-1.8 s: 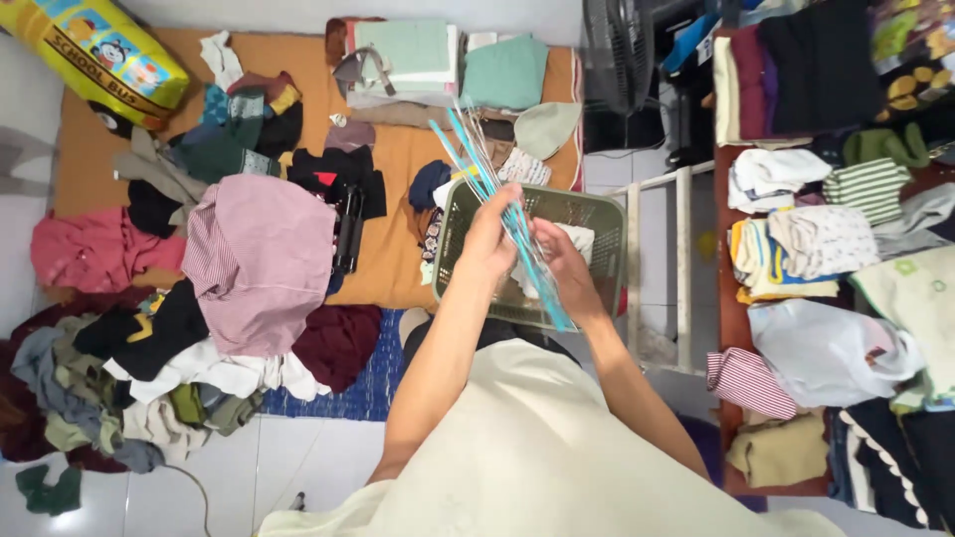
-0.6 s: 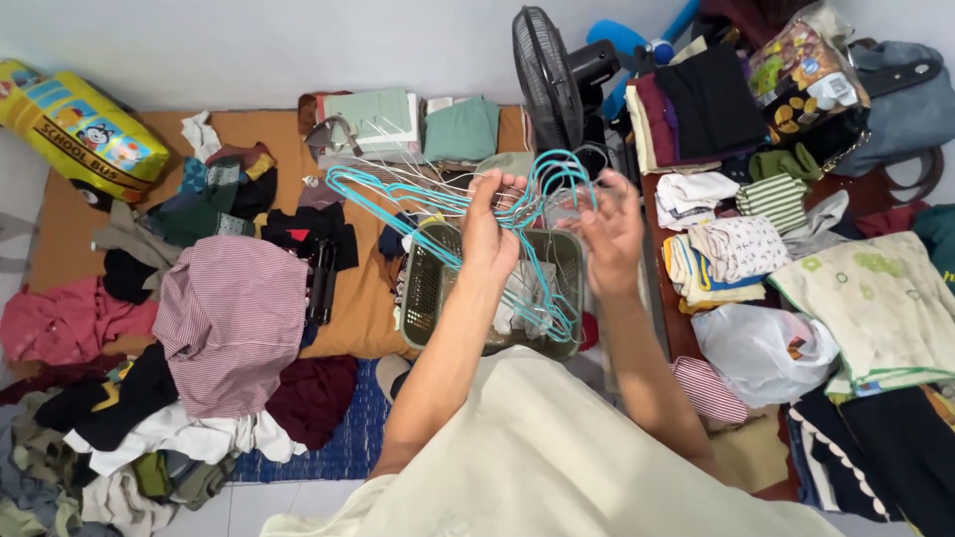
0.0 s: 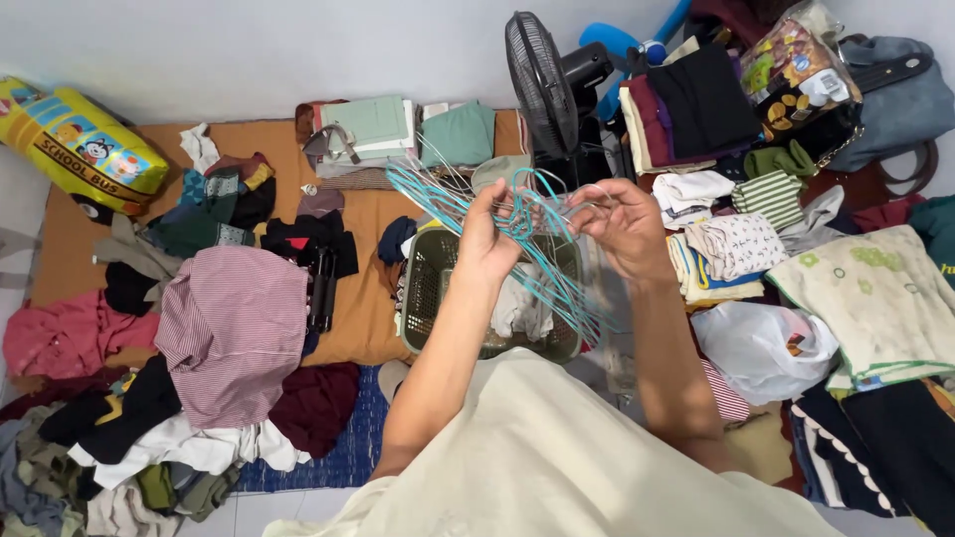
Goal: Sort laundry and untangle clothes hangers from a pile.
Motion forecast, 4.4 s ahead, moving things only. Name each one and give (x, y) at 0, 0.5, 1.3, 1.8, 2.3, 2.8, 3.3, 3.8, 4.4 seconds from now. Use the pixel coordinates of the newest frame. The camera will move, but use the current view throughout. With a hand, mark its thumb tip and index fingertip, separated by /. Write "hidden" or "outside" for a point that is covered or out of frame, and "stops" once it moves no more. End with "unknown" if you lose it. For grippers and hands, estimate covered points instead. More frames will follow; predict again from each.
bunch of turquoise wire hangers: (500, 236) (507, 239) (514, 243) (510, 251) (531, 262) (517, 264) (503, 251) (511, 256) (503, 255)
bunch of silver wire hangers: (507, 227) (519, 234) (528, 239) (551, 253) (555, 263) (546, 257) (603, 227) (551, 229) (585, 205)
left hand: (497, 182)/(504, 188) (501, 192)/(511, 189) (517, 189)/(533, 175) (534, 214)/(555, 208) (528, 239)/(520, 214) (532, 252)/(523, 202) (480, 230)/(498, 193) (513, 241)/(521, 200) (468, 215)/(491, 184)
right hand: (593, 223)/(589, 192) (565, 230)/(576, 195) (554, 273)/(543, 252) (579, 260)/(565, 261) (562, 270)/(549, 252) (550, 247)/(537, 224) (581, 225)/(589, 192) (542, 223)/(534, 212) (574, 225)/(575, 209)

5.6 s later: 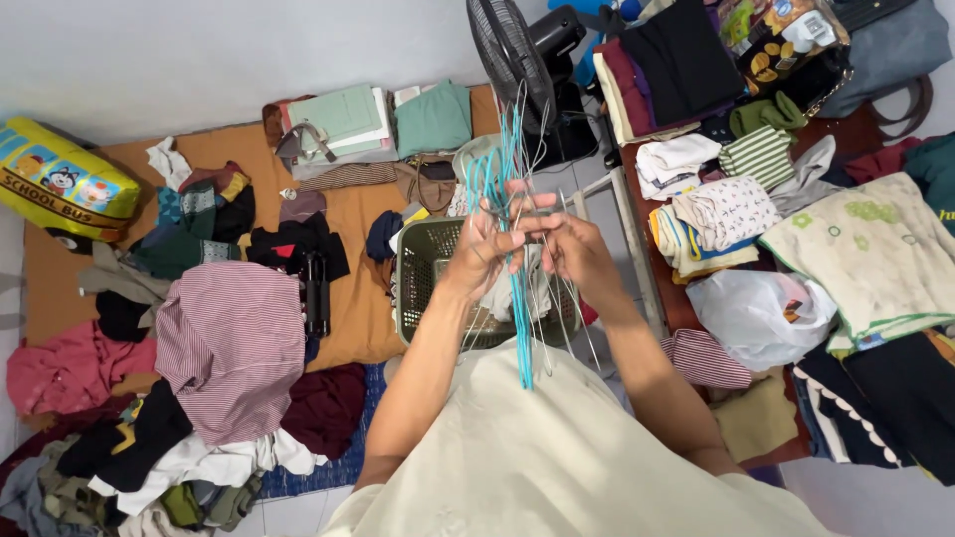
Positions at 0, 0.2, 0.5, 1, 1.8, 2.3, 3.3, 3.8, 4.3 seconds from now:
bunch of turquoise wire hangers: (512, 242) (516, 243) (518, 250) (496, 249) (469, 260) (480, 291) (464, 263) (485, 278) (465, 276)
bunch of silver wire hangers: (552, 239) (543, 236) (545, 240) (579, 255) (596, 222) (542, 200) (646, 181) (635, 189) (675, 181)
left hand: (519, 231)/(520, 182) (526, 236)/(530, 186) (532, 236)/(535, 194) (493, 202)/(491, 190) (458, 224)/(465, 203) (456, 244)/(496, 236) (479, 232)/(465, 224) (494, 235)/(486, 229) (452, 215)/(462, 227)
right hand: (554, 219)/(533, 236) (549, 223)/(530, 248) (545, 233)/(536, 211) (566, 221)/(571, 209) (589, 181)/(579, 178) (520, 215)/(514, 212) (605, 207)/(597, 210) (584, 201)/(578, 206) (644, 166)/(639, 180)

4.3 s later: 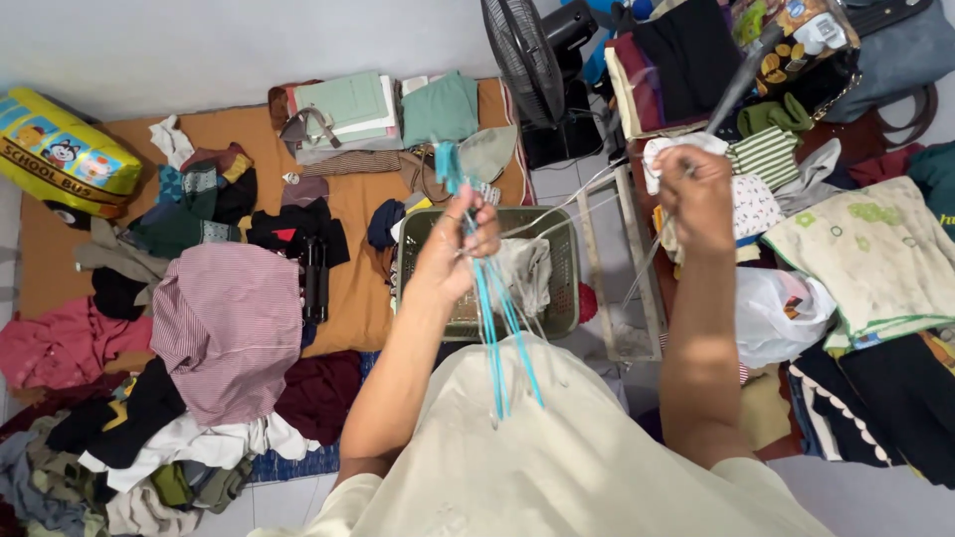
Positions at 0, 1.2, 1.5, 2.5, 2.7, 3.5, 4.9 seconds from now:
bunch of turquoise wire hangers: (476, 257) (468, 240) (458, 244) (474, 244) (473, 249) (493, 233) (479, 241)
bunch of silver wire hangers: (689, 172) (611, 210) (531, 249) (511, 246) (521, 247) (556, 239) (594, 200)
left hand: (466, 194)/(475, 208) (506, 239)/(512, 223) (501, 231)/(508, 209) (511, 216)/(513, 192) (504, 211)/(505, 185) (500, 219)/(512, 165) (503, 211)/(505, 192)
right hand: (659, 155)/(653, 169) (585, 181)/(567, 187) (515, 235)/(498, 224) (488, 231)/(482, 212) (508, 218)/(493, 215) (535, 209)/(525, 203) (565, 207)/(574, 227)

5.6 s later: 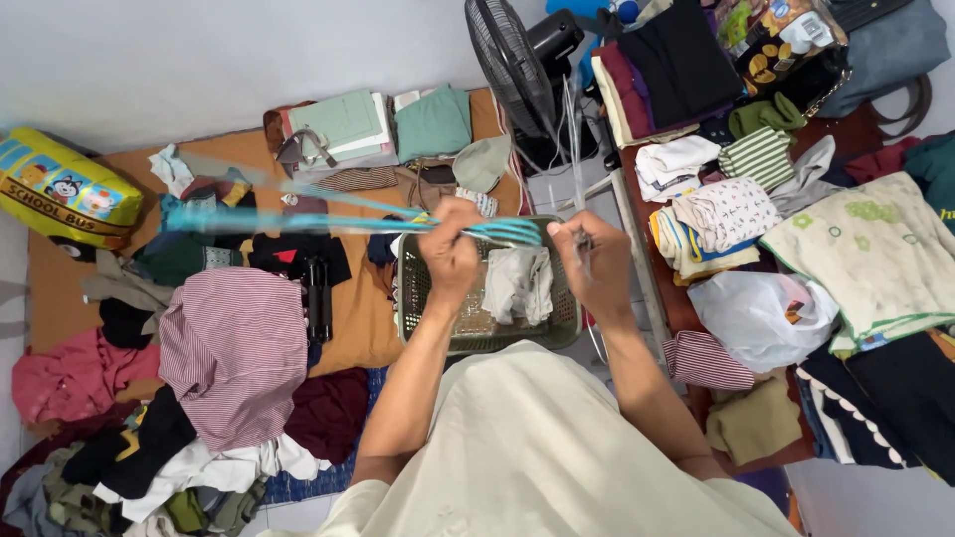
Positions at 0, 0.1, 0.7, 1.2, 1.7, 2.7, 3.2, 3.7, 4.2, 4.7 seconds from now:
bunch of turquoise wire hangers: (380, 222) (398, 186) (471, 237) (501, 237) (479, 239) (504, 272) (494, 273) (467, 264) (481, 255) (491, 262)
bunch of silver wire hangers: (579, 216) (589, 216) (566, 214) (551, 228) (571, 228) (536, 244) (525, 259) (562, 258) (538, 268) (564, 260)
left hand: (461, 226)/(474, 219) (475, 232)/(490, 227) (490, 188)/(493, 175) (531, 217)/(546, 210) (494, 200)/(504, 186) (530, 221)/(542, 211) (526, 224)/(534, 220) (478, 224)/(495, 190) (483, 211)/(505, 171) (492, 219)/(500, 179)
right hand: (552, 226)/(560, 244) (560, 215)/(566, 234) (540, 237)/(549, 243) (547, 219)/(545, 194) (583, 213)/(569, 202) (523, 227)/(513, 212) (494, 265)/(501, 265) (549, 214)/(546, 213) (487, 263)/(508, 243) (522, 242)/(542, 233)

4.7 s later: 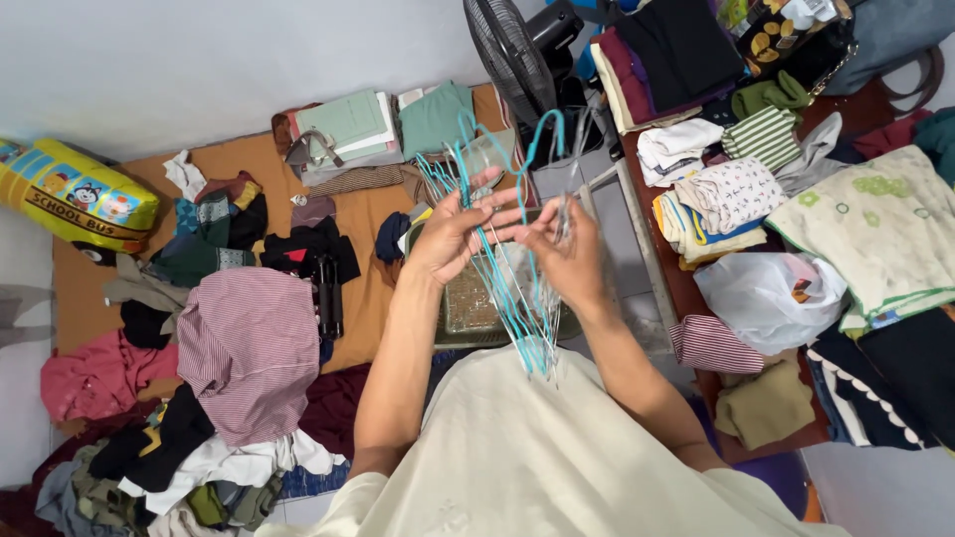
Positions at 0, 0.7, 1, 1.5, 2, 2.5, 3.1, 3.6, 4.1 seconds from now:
bunch of turquoise wire hangers: (489, 251) (480, 246) (490, 245) (464, 232) (484, 230) (504, 248) (501, 241) (470, 248) (411, 246)
bunch of silver wire hangers: (561, 246) (572, 264) (561, 261) (565, 238) (547, 260) (558, 237) (547, 245) (579, 229) (583, 252)
left hand: (489, 208)/(497, 168) (486, 183)/(496, 156) (490, 204)/(503, 163) (490, 183)/(494, 160) (523, 204)/(527, 213) (508, 203)/(523, 176) (505, 219)/(514, 172) (472, 220)/(483, 185) (407, 212)/(409, 185)
right hand: (519, 230)/(539, 220) (533, 247)/(532, 224) (530, 235)/(531, 219) (528, 219)/(534, 201) (508, 234)/(504, 209) (543, 202)/(543, 191) (510, 226)/(522, 222) (581, 197)/(578, 169) (575, 215)/(567, 209)

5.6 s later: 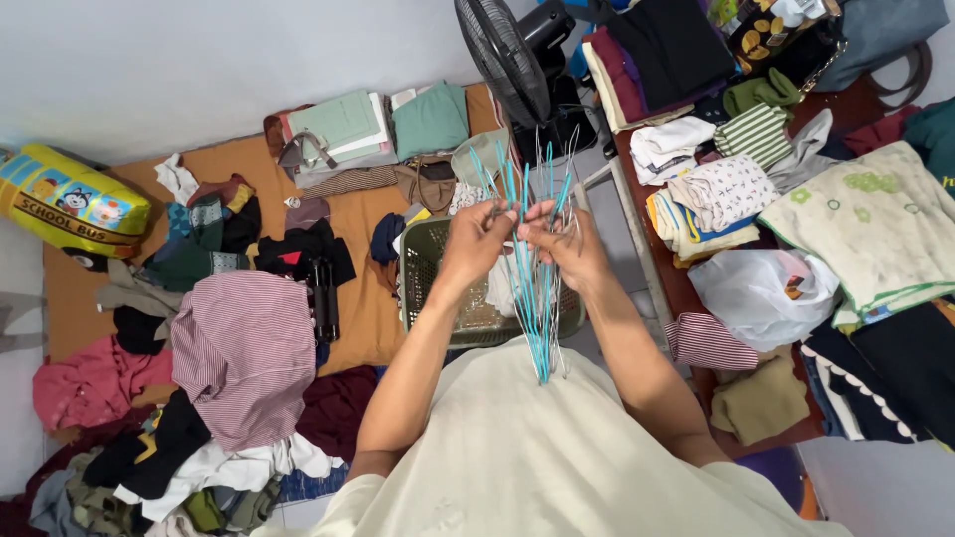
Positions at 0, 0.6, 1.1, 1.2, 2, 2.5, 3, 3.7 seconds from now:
bunch of turquoise wire hangers: (522, 251) (533, 249) (532, 253) (532, 252) (532, 244) (534, 237) (522, 225) (334, 277)
bunch of silver wire hangers: (555, 246) (563, 249) (556, 257) (554, 257) (557, 248) (551, 228) (526, 217) (344, 271)
left hand: (515, 217)/(524, 210) (522, 211)/(529, 204) (525, 221)/(540, 212) (525, 222)/(539, 210) (513, 209)/(527, 190) (512, 221)/(523, 201) (408, 224)/(416, 219) (308, 244)/(317, 229)
right hand: (522, 230)/(528, 217) (527, 224)/(531, 201) (526, 226)/(529, 206) (528, 224)/(532, 205) (535, 199)/(523, 199) (523, 220)/(513, 212) (515, 187)/(508, 185) (342, 242)/(344, 229)

